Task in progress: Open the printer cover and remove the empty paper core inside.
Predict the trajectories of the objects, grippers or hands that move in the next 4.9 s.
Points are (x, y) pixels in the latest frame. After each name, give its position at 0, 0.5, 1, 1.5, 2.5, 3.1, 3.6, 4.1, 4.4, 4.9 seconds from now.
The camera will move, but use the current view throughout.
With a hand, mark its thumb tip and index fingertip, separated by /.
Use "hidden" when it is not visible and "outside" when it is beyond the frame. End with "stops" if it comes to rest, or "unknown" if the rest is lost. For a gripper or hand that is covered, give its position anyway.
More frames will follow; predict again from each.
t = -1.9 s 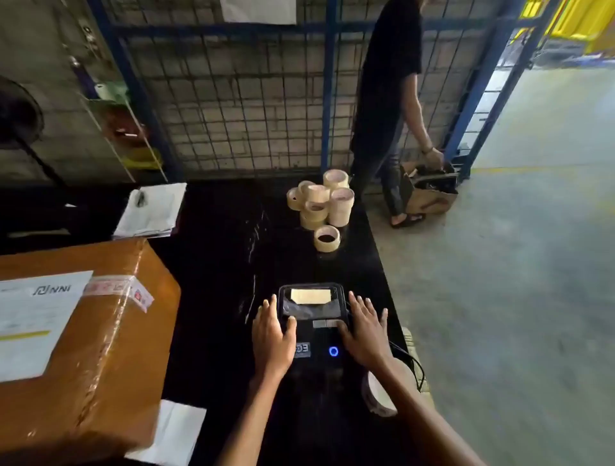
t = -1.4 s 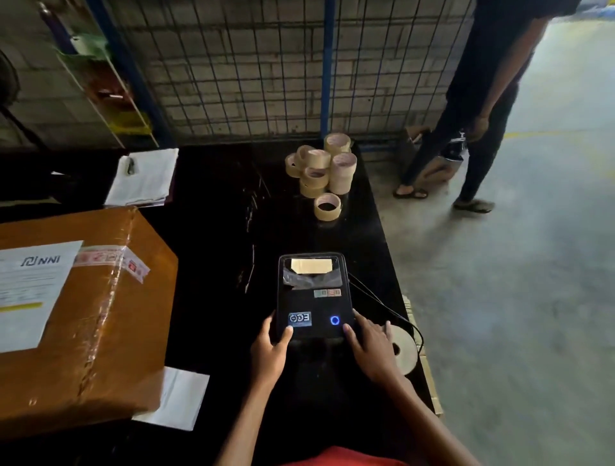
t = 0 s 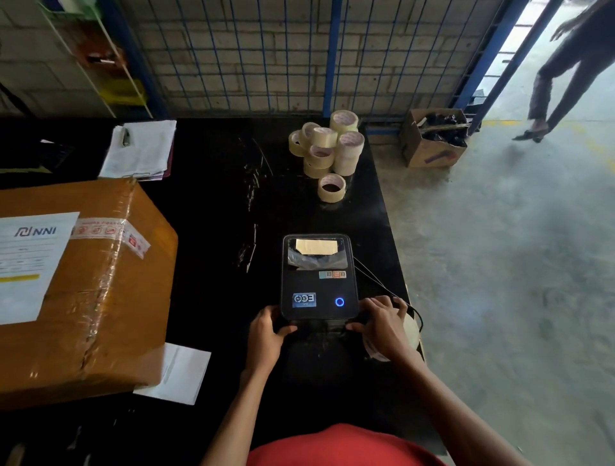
black label printer with hinged cover: (319, 279) (319, 277) (318, 240) stops
empty brown cardboard core: hidden hidden (317, 262) (316, 258) (323, 265) (337, 321) (345, 356) (361, 354) (357, 359) (343, 366)
black plastic roll spindle: hidden hidden (339, 262) (337, 258) (344, 269) (361, 324) (367, 358) (379, 353) (378, 358) (364, 362)
black spindle end disc: hidden hidden hidden hidden (296, 272) (306, 326) (309, 353) (292, 346) (284, 351) hidden
left hand: (296, 328)/(282, 309) (300, 324)/(283, 306) (289, 214)/(279, 207) (291, 269)/(290, 257) (301, 266)/(299, 265) (305, 329)/(305, 319) (311, 356)/(309, 339) (291, 362)/(284, 345) (289, 375)/(280, 352) (328, 374)/(332, 350)
right hand: (345, 323)/(355, 309) (347, 321)/(353, 305) (359, 208)/(352, 213) (340, 270)/(339, 254) (350, 273)/(344, 267) (365, 325)/(360, 317) (369, 360)/(362, 357) (383, 356)/(378, 351) (382, 359)/(377, 354) (370, 364)/(364, 361)

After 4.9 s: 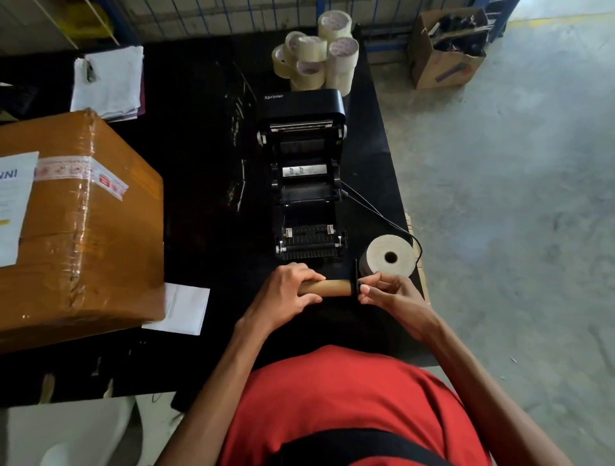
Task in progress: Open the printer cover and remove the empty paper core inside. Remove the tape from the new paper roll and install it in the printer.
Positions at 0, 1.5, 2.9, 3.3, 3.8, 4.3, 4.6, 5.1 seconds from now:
empty brown cardboard core: (325, 287) (312, 298) stops
white label paper roll: (388, 258) (389, 260) (370, 241) (369, 242) (336, 230) (324, 243) (333, 247) (331, 256)
black plastic roll spindle: (355, 286) hidden (380, 304) (380, 304) (380, 304) (380, 304) (382, 307) (389, 295)
small blue tape strip: hidden hidden (377, 237) (380, 241) (397, 248) (378, 270) stops
left hand: (320, 300)/(323, 278) (367, 253)/(367, 250) (362, 242)/(352, 230) (364, 243)/(348, 229) (330, 232)/(320, 224) (317, 246)/(307, 238) (324, 248)/(316, 238) (318, 251)/(323, 245)
right hand: (362, 288)/(357, 286) (382, 284)/(394, 258) (379, 233)/(372, 218) (377, 227)/(376, 223) (400, 244)/(403, 240) (380, 264)/(382, 253) (385, 310)/(382, 308) (404, 299)/(404, 297)

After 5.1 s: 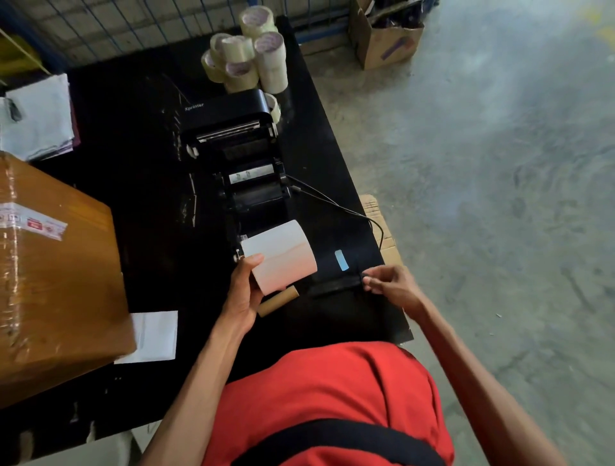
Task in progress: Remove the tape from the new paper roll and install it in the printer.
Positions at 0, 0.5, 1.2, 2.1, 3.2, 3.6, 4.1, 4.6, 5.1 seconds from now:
white label paper roll: (279, 257) (278, 254) (305, 256) (317, 238) (312, 220) (292, 213) (258, 199) (252, 197) (256, 203)
black plastic roll spindle: (341, 284) (335, 238) (337, 255) (274, 247) (262, 223) (236, 220) (274, 181) (266, 179) (270, 186)
black spindle end disc: hidden hidden hidden (241, 304) (257, 226) (246, 215) (223, 207) (226, 204) (229, 209)
left hand: (263, 254)/(272, 247) (260, 254)/(272, 247) (289, 263)/(286, 234) (254, 319)/(237, 311) (254, 228)/(258, 220) (246, 229)/(242, 219) (223, 216)/(220, 210) (217, 212)/(219, 204) (224, 215)/(223, 210)
right hand: (367, 283)/(367, 280) (367, 235)/(362, 229) (334, 250)/(326, 251) (335, 237)/(320, 223) (333, 209)/(315, 200) (316, 193)/(307, 199) (289, 190)/(284, 185) (280, 191)/(276, 181) (282, 199)/(280, 187)

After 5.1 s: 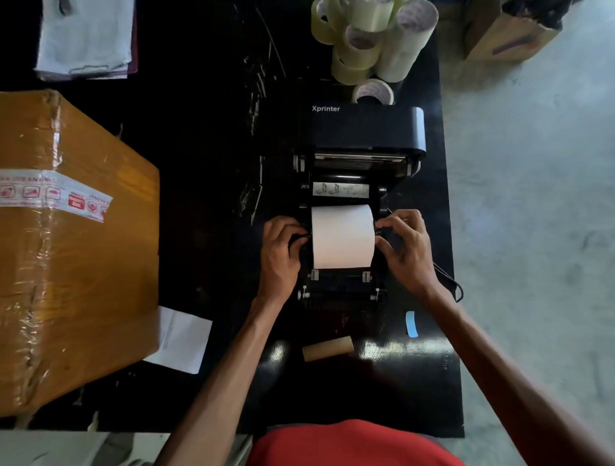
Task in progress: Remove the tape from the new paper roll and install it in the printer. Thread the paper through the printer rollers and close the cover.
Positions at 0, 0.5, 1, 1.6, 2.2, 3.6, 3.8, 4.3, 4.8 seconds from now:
left hand: (300, 239)/(301, 234) (300, 240)/(304, 234) (301, 242)/(304, 235) (300, 231)/(303, 227) (308, 260)/(307, 251) (339, 302)/(334, 270) (342, 304)/(335, 271) (340, 309)/(336, 278) (339, 300)/(340, 277)
right hand: (375, 241)/(378, 226) (373, 249)/(376, 236) (375, 244)/(376, 231) (372, 240)/(375, 226) (374, 262)/(373, 251) (366, 257)/(369, 268) (370, 264)/(375, 259) (359, 299)/(363, 276) (363, 287)/(365, 288)

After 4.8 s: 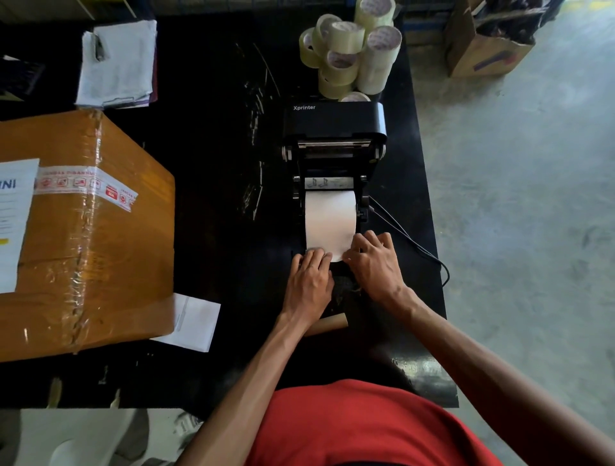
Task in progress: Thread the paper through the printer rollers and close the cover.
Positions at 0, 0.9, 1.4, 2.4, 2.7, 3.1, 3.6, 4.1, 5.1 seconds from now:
black label printer with hinged cover: (332, 184) (332, 184) (332, 184) (330, 184) (333, 203) (332, 229) stops
white label paper roll: (331, 221) (331, 226) (332, 228) (334, 301) stops
left hand: (329, 273)/(330, 254) (322, 299)/(321, 302) (312, 297)/(311, 313) (273, 130)/(281, 149) (276, 183)/(289, 201) (300, 259)/(295, 260) (300, 268)/(299, 272) (298, 269)/(299, 266) (300, 269)/(299, 264)
right hand: (351, 262)/(353, 263) (351, 298)/(357, 294) (347, 297)/(351, 314) (395, 123)/(384, 147) (389, 173)/(371, 209) (370, 259)/(371, 249) (372, 266)/(376, 250) stops

